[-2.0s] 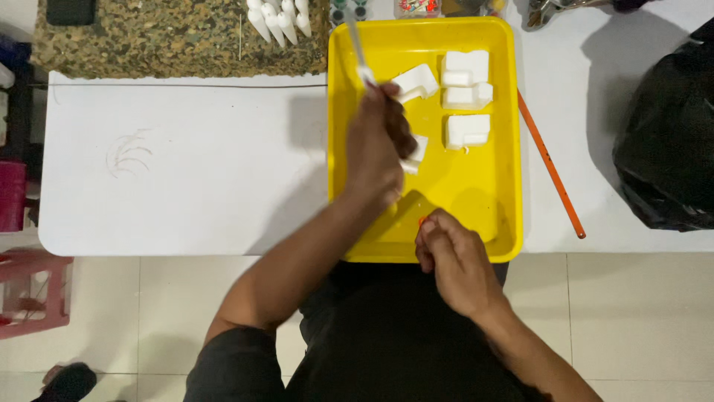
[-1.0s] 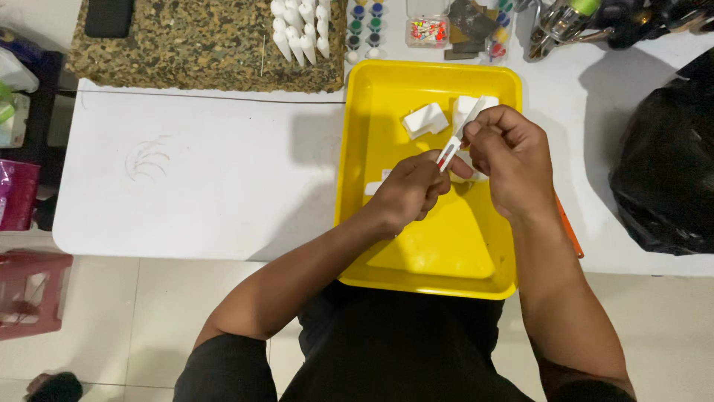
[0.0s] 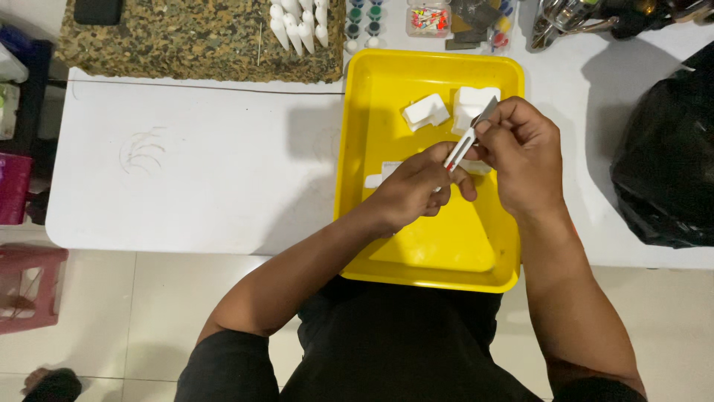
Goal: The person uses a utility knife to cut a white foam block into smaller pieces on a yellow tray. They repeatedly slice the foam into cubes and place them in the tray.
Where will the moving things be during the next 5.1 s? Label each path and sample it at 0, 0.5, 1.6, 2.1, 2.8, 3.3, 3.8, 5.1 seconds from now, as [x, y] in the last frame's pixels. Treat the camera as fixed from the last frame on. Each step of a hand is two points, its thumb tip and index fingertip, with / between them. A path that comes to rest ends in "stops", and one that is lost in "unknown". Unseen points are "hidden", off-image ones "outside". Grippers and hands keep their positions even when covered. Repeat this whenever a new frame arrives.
white and red utility knife: [460, 150] [463, 150] [427, 122] [429, 131] [502, 151] [510, 175] [479, 176] [441, 191]
long white foam block: [386, 174] [386, 174] [386, 174] [386, 174] [405, 172] [421, 171] [434, 179] [416, 160]
left hand: [446, 176]/[476, 156] [445, 182]/[477, 148] [442, 143]/[441, 115] [447, 151]/[442, 123] [405, 197]/[415, 144] [411, 195]/[423, 159] [433, 205]/[436, 163] [418, 175]/[408, 142]
right hand: [483, 126]/[485, 127] [490, 122]/[491, 126] [466, 191]/[482, 173] [468, 189]/[483, 174] [511, 197]/[503, 154] [509, 199]/[513, 178] [454, 199]/[450, 166] [447, 210]/[437, 178]

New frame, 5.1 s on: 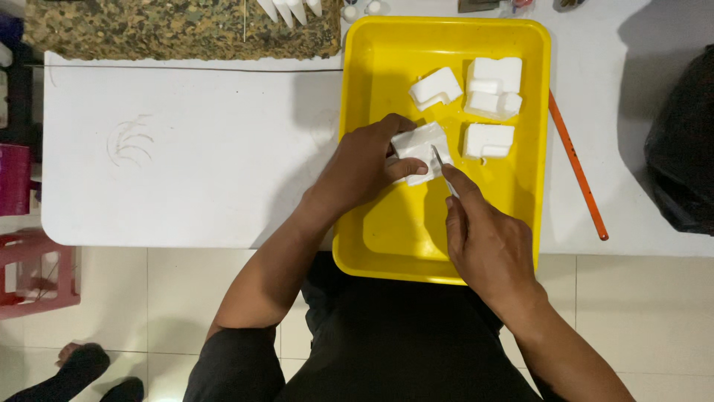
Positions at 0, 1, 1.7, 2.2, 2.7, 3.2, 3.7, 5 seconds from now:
left hand: [423, 165]/[412, 127] [421, 174]/[413, 133] [424, 178]/[414, 135] [423, 175]/[416, 137] [420, 173]/[417, 142] stops
right hand: [455, 204]/[445, 169] [457, 213]/[446, 177] [456, 216]/[447, 181] [455, 210]/[444, 176] [457, 214]/[446, 184] [454, 208]/[453, 184] [449, 204]/[446, 181] [450, 199]/[446, 181]

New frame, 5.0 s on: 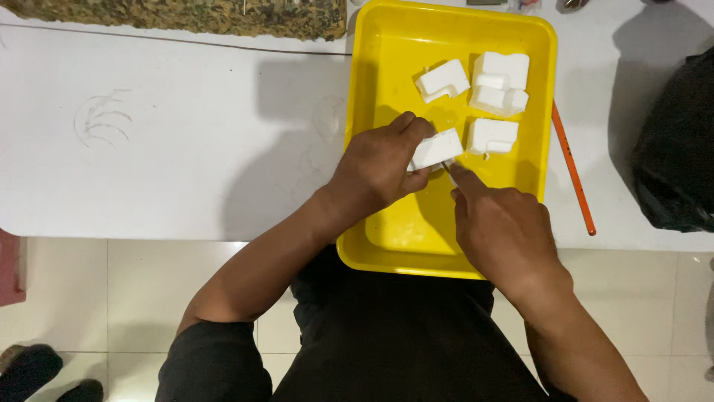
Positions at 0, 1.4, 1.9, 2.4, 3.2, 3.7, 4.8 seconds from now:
white and red utility knife: [452, 176] [447, 180] [445, 183] [448, 183] [450, 188] [512, 207] [453, 195]
left hand: [425, 164]/[430, 135] [423, 163]/[426, 135] [426, 160]/[429, 135] [433, 161]/[426, 135] [430, 163]/[425, 134] [415, 139]/[475, 130] [420, 182]/[440, 142]
right hand: [463, 192]/[455, 174] [453, 197]/[449, 180] [449, 196]/[447, 176] [451, 203]/[448, 183] [458, 212]/[451, 188] [521, 229]/[513, 195] [461, 223]/[455, 179]

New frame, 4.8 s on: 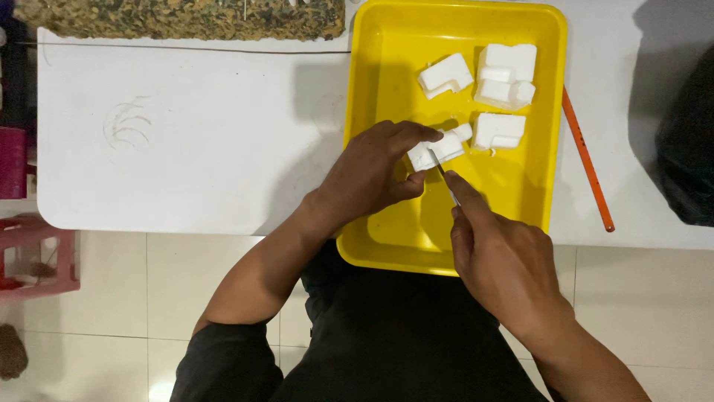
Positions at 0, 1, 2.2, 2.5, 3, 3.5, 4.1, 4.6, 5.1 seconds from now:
white and red utility knife: [452, 192] [446, 182] [438, 179] [438, 181] [439, 181] [436, 181] [440, 184] [506, 205] [464, 117]
left hand: [419, 180]/[437, 138] [420, 178]/[438, 136] [416, 170]/[438, 139] [417, 172]/[440, 143] [422, 171]/[444, 148] [423, 173]/[442, 148] [420, 160]/[440, 131] [405, 177]/[425, 113] [395, 168]/[414, 131]
right hand: [460, 221]/[453, 175] [455, 216]/[448, 170] [441, 199]/[439, 182] [444, 205]/[443, 186] [444, 207]/[441, 187] [437, 199]/[433, 183] [449, 217]/[445, 191] [515, 230]/[516, 205] [438, 166]/[457, 110]

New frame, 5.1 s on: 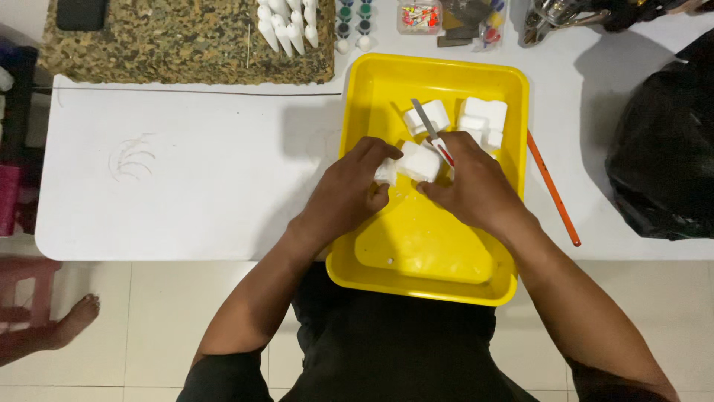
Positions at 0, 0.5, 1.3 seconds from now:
white and red utility knife: [438, 145] [582, 107] [504, 116]
long white foam block: [419, 162] [558, 109] [566, 110]
small white foam piece: [386, 172] [430, 141] [437, 126]
left hand: [381, 190]/[396, 157] [431, 152]/[438, 126] [420, 143]/[426, 108]
right hand: [419, 187]/[432, 139] [559, 127]/[574, 101] [492, 160]/[511, 125]

